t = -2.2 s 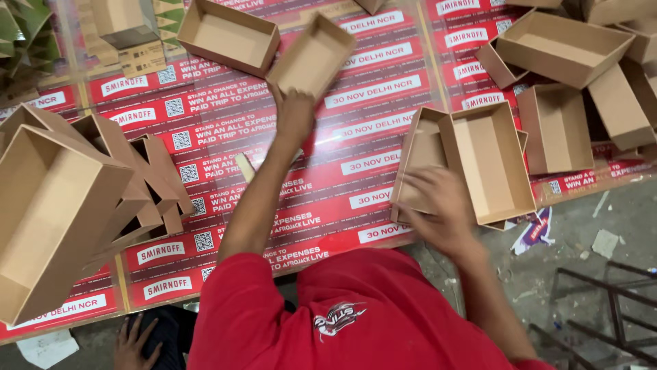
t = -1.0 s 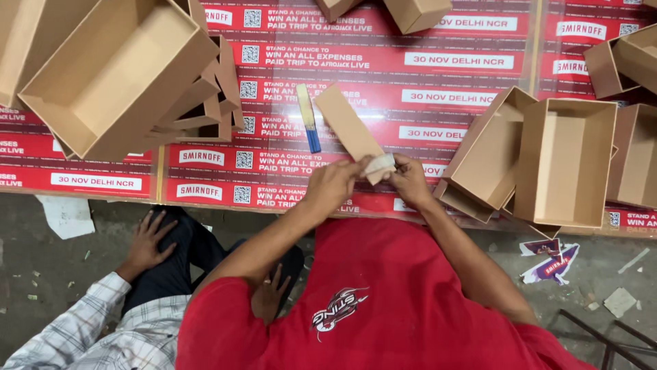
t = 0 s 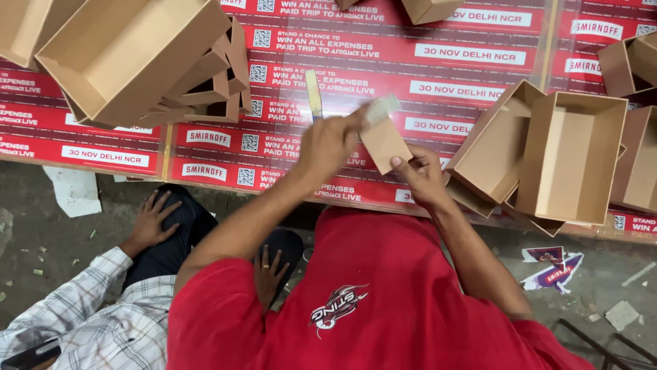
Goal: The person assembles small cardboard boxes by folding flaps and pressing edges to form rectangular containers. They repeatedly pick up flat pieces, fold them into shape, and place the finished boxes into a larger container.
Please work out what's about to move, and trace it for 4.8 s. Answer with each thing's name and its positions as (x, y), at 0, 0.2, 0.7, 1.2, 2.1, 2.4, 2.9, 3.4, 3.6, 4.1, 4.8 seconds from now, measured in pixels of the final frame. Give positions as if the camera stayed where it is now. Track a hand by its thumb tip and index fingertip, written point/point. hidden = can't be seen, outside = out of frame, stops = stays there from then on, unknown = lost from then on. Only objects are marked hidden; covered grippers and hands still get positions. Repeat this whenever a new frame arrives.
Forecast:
flat pale smoothing tool: (379, 110) (372, 122) (356, 52) (361, 99) (362, 103) (345, 116) (348, 118) (383, 161) (329, 92) (343, 96) (372, 117)
open brown cardboard box: (383, 139) (370, 115) (372, 124) (379, 165) (512, 138) (499, 138) stops
open brown cardboard box: (431, 9) (431, 9) (431, 9) (431, 9) (431, 9) outside (383, 54) (367, 138) (360, 143) (356, 132) (371, 160)
left hand: (351, 126)/(363, 117) (351, 136)/(362, 132) (344, 70)/(348, 51) (352, 120)/(362, 115) (379, 106)/(378, 108) (351, 109)/(355, 124) (326, 115)/(328, 88) (361, 165)/(380, 145) (328, 106)/(331, 100) (331, 102)/(323, 110) (341, 143)/(349, 138)
right hand: (395, 161)/(388, 154) (394, 176)/(388, 166) (388, 171)/(385, 158) (390, 184)/(384, 167) (475, 197)/(487, 165) outside (404, 50)/(400, 48) (387, 173)/(376, 147) (372, 170)/(368, 152) (363, 174)/(362, 158) (375, 183)/(368, 177)

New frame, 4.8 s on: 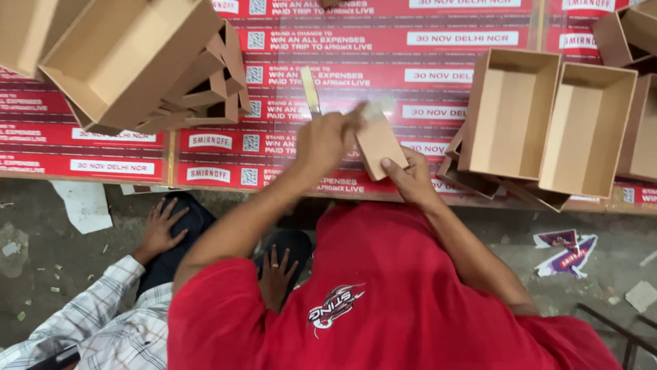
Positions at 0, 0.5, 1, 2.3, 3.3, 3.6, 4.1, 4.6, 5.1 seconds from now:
flat pale smoothing tool: (377, 108) (342, 78) (341, 65) (357, 114) (371, 96) (376, 129) (364, 68) (343, 80) (332, 85)
open brown cardboard box: (380, 144) (366, 127) (568, 102) (578, 96) stops
open brown cardboard box: (331, 3) (331, 3) (331, 3) (352, 111) (376, 121) (360, 98) (377, 103) (384, 123) (465, 82)
left hand: (350, 126)/(357, 120) (329, 88)/(328, 91) (344, 64)/(329, 46) (336, 118)/(345, 104) (353, 103)/(359, 96) (359, 133)/(365, 119) (343, 76)/(346, 62) (338, 84)/(339, 76) (435, 88)/(427, 39)
right hand: (386, 165)/(378, 161) (377, 168)/(373, 162) (511, 165)/(538, 165) (378, 150)/(374, 142) (389, 140)/(382, 132) (376, 149)/(370, 143) (381, 147)/(379, 141) (387, 178)/(383, 164) (467, 158)/(490, 116)

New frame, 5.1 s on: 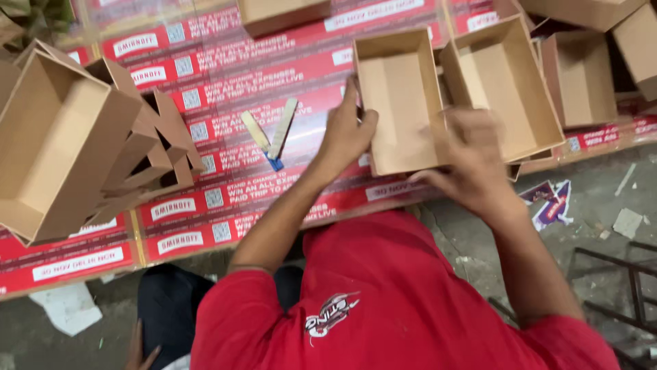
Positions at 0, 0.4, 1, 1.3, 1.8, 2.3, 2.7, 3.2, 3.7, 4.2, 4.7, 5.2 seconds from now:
flat pale smoothing tool: (283, 126) (283, 126) (283, 126) (283, 126) (292, 116) (302, 103) (280, 45) (354, 152) (348, 151) (305, 67) (293, 88) (322, 85)
open brown cardboard box: (503, 88) (534, 91) (537, 83) (537, 83) (537, 83) (537, 83) (537, 83) (537, 83) (537, 83) (537, 83) (537, 83) hidden
open brown cardboard box: (399, 101) (444, 102) (455, 89) stops
open brown cardboard box: (283, 13) (283, 13) outside outside (306, 128) (326, 111) (318, 118) (331, 129) (330, 114) (332, 125) (339, 150) (538, 61)
left hand: (374, 112)/(353, 69) (421, 108)/(395, 72) (312, 18)/outside (282, 14)/(282, 11) (276, 82)/(268, 69) (290, 112)/(295, 98) (274, 50)/(275, 54) (326, 165)/(344, 145) (323, 162)/(338, 146) (289, 77)/(292, 66) (290, 100)/(290, 90) (321, 90)/(320, 77)
right hand: (423, 175)/(430, 132) (503, 120)/(506, 131) (465, 129)/(490, 105) (339, 162)/(336, 134) (342, 161)/(346, 156) (350, 150)/(343, 139) (345, 154)/(338, 145) (343, 163)/(339, 158) (344, 166)/(342, 156) (349, 169)/(345, 152) (352, 195)/(349, 180) (577, 137)/(565, 129)

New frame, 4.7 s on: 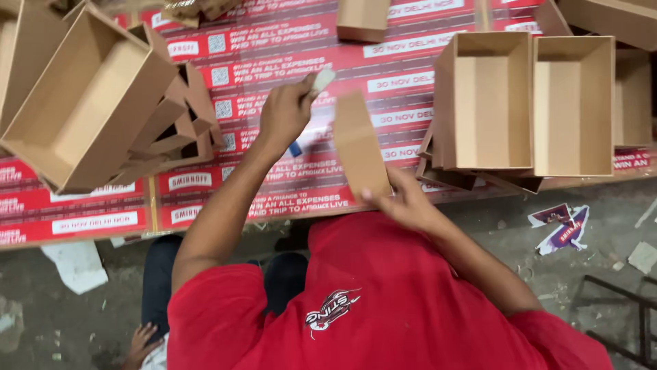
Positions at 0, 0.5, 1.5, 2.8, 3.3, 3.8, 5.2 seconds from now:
flat pale smoothing tool: (321, 80) (352, 79) (324, 117) (341, 109) (329, 97) (308, 62) (350, 109)
open brown cardboard box: (360, 146) (577, 80) (588, 76) stops
open brown cardboard box: (362, 18) (362, 18) (348, 61) (352, 131) (351, 145) (349, 129) (491, 106)
left hand: (318, 91)/(320, 80) (350, 85)/(350, 71) (334, 126)/(321, 113) (323, 125)/(334, 111) (322, 104)/(328, 86) (306, 67)/(300, 66) (341, 112)/(341, 108)
right hand: (368, 191)/(367, 176) (608, 161)/(596, 152) (349, 153)/(352, 106) (360, 165)/(357, 152) (362, 181)/(359, 165) (362, 169)/(360, 155) (547, 182)/(526, 172)

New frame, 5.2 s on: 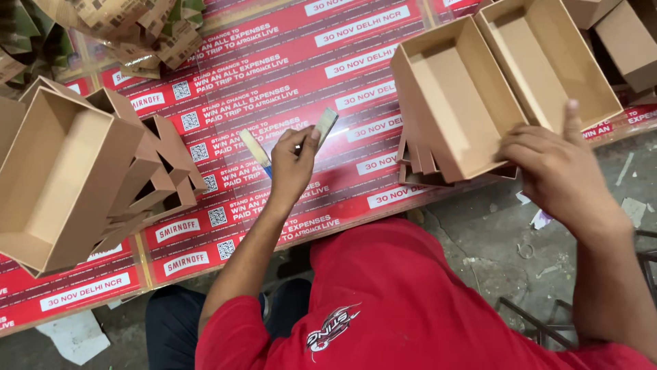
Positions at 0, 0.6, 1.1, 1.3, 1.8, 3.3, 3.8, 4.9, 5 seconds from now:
flat pale smoothing tool: (324, 125) (328, 72) outside outside (267, 141) (288, 125) (350, 166) (292, 125) (322, 147)
open brown cardboard box: hidden outside outside outside (308, 108) (335, 164) (322, 143) (333, 160) (322, 141)
left hand: (316, 130)/(316, 125) (332, 84)/(333, 89) outside outside (271, 152)/(262, 139) (281, 139)/(285, 121) (333, 177)/(340, 159) (286, 135)/(284, 119) (309, 156)/(313, 140)
right hand: (523, 160)/(503, 155) (380, 236)/(375, 215) (406, 222)/(407, 209) (404, 212)/(402, 200) (316, 162)/(320, 135) (352, 194)/(343, 182) (347, 190)/(343, 176) (352, 190)/(342, 172) (348, 188)/(341, 171)

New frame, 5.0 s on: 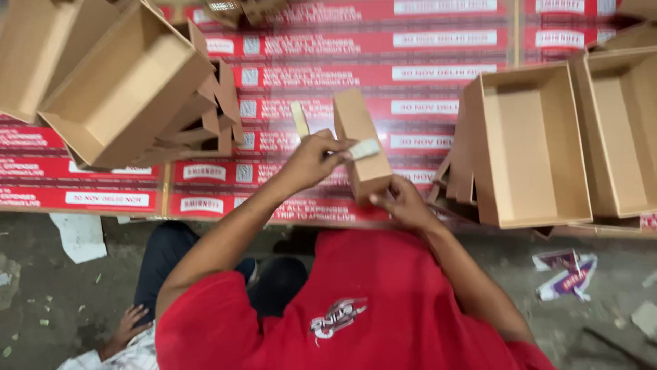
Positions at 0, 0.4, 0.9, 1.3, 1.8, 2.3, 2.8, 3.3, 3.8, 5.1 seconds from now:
flat pale smoothing tool: (361, 150) (335, 98) (341, 82) (371, 90) (387, 87) (396, 97) (404, 108) (324, 147) (326, 94) (330, 98)
open brown cardboard box: (361, 144) (361, 157) (452, 160) outside outside outside (635, 149) stops
open brown cardboard box: hidden (420, 50) (420, 50) (420, 50) (420, 50) (420, 50) (409, 68) (382, 107) (356, 154) (348, 163)
left hand: (346, 154)/(355, 140) (324, 106)/(328, 98) (332, 85)/(347, 100) (366, 96)/(370, 104) (393, 100)/(387, 100) (400, 110)/(395, 107) (394, 111)/(394, 105) (321, 153)/(320, 139) (322, 100)/(315, 98) (324, 106)/(325, 104)
right hand: (372, 197)/(370, 179) (373, 199)/(371, 189) (485, 257)/(476, 248) (650, 229)/outside (655, 221)/outside (611, 193)/outside (398, 246)/(413, 220) (357, 157)/(363, 148) (377, 188)/(372, 180) (365, 205)/(363, 187)

